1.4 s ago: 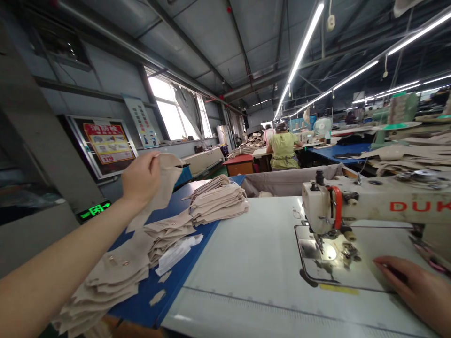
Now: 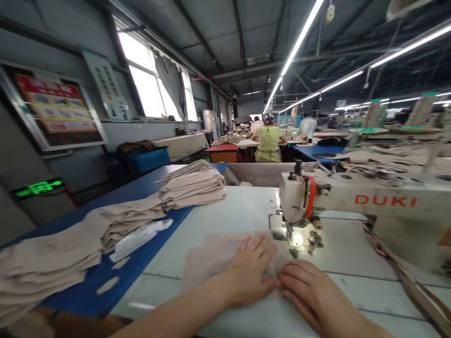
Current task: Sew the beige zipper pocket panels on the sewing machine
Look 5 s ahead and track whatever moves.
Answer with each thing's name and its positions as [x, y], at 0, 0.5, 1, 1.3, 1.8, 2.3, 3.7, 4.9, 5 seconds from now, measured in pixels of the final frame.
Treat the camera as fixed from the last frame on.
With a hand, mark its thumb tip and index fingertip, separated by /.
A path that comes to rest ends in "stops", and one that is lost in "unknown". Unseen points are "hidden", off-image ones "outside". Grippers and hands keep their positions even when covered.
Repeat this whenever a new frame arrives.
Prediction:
beige zipper pocket panel: [231, 269] [235, 272] [235, 272] [235, 272] [232, 266] [229, 259] [233, 248] stops
small white label: hidden hidden [137, 235] [172, 232] [276, 264] [286, 255] [287, 243] stops
left hand: [279, 283]/[276, 250] [143, 245]/[148, 239] [139, 240]/[139, 248] [158, 242]/[166, 238] [262, 275]/[272, 269] [278, 264]/[284, 264] [278, 239]/[287, 247] [275, 242]/[286, 247] [275, 242]/[286, 248]
right hand: [290, 290]/[280, 287] [288, 286]/[281, 283] [289, 284]/[282, 282] [292, 282]/[281, 281] [275, 260]/[278, 269] [286, 249]/[290, 261] [293, 273]/[285, 270] stops

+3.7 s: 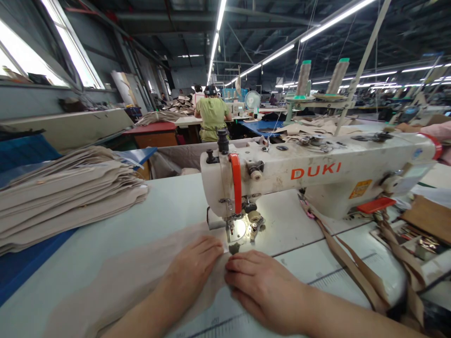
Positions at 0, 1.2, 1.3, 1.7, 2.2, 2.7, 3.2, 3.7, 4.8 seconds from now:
beige zipper pocket panel: [144, 289] [147, 288] [146, 289] [147, 290] [145, 295] [158, 273] [163, 262] [160, 264] [143, 298]
small white label: [225, 250] [226, 250] [225, 251] [225, 248] [224, 248] [233, 236] [232, 231] [233, 232] hidden
left hand: [213, 250]/[227, 254] [211, 252]/[227, 252] [211, 254]/[226, 253] [213, 255]/[226, 254] [217, 275]/[224, 251] [225, 262]/[231, 240] [226, 257]/[232, 235] [224, 258]/[233, 238] [210, 281]/[222, 254]
right hand: [232, 293]/[224, 290] [232, 295]/[225, 289] [232, 295]/[225, 289] [234, 278]/[228, 271] [232, 260]/[228, 256] [235, 249]/[237, 249] [237, 243]/[237, 244] [238, 247]/[238, 248] [236, 250]/[233, 254]

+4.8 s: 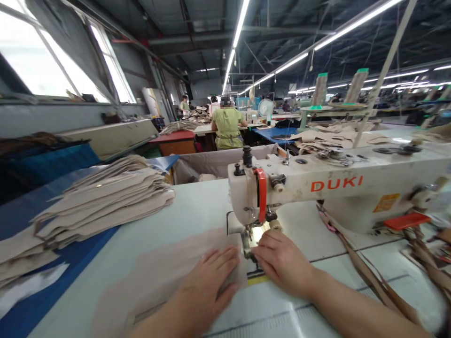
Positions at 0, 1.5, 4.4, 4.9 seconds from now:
beige zipper pocket panel: [173, 289] [18, 257] [97, 186] [97, 186]
left hand: [231, 281]/[241, 256] [26, 221]/[45, 232] outside unknown
right hand: [255, 253]/[252, 257] [255, 266]/[252, 276] unknown

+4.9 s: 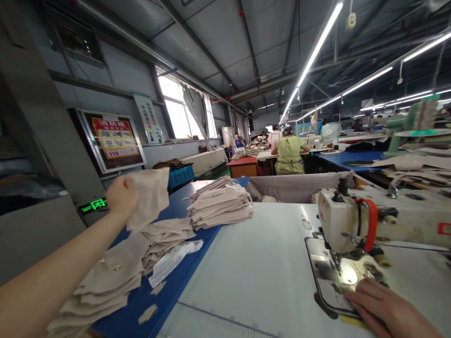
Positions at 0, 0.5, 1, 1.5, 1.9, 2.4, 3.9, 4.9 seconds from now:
beige zipper pocket panel: [147, 197] [239, 297] [264, 304] [270, 296] [276, 299] stops
left hand: [136, 170]/[138, 170] [285, 294]/[292, 298] [304, 317]/[303, 286] [310, 303]/[306, 275] [186, 263]/[189, 259] [171, 262]/[174, 267] [175, 245]/[180, 246] unknown
right hand: [353, 302]/[347, 306] [352, 295]/[348, 306] [352, 293]/[350, 300] [351, 331]/[342, 337] [352, 332]/[342, 333] [352, 331]/[343, 333] [350, 328]/[347, 337] [351, 328]/outside

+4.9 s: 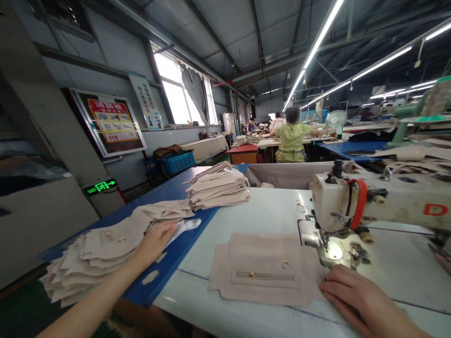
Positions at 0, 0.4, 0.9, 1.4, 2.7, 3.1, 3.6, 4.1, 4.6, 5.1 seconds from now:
beige zipper pocket panel: [265, 270] [265, 270] [265, 270] [265, 270] [265, 251] [265, 252] [264, 251] [271, 246] [273, 239] [274, 240]
small white label: hidden [198, 223] [327, 275] [320, 259] [319, 257] [318, 257] [317, 254] [325, 248] [327, 243] [329, 243]
right hand: [329, 293]/[324, 301] [328, 289]/[320, 295] [340, 278]/[333, 279] [332, 269]/[326, 273] [328, 288]/[321, 287] [330, 265]/[324, 266] [326, 266]/[324, 268] [331, 257]/[333, 262] [332, 254]/[332, 258] [333, 254]/[336, 261]

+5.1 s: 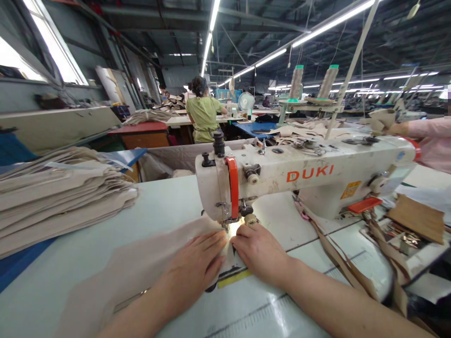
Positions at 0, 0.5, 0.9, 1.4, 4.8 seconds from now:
beige zipper pocket panel: [148, 277] [146, 279] [145, 278] [143, 276] outside
right hand: [234, 246]/[237, 251] [233, 248]/[234, 251] [234, 247]/[235, 250] [234, 249]/[236, 254] [229, 280]/[218, 281]

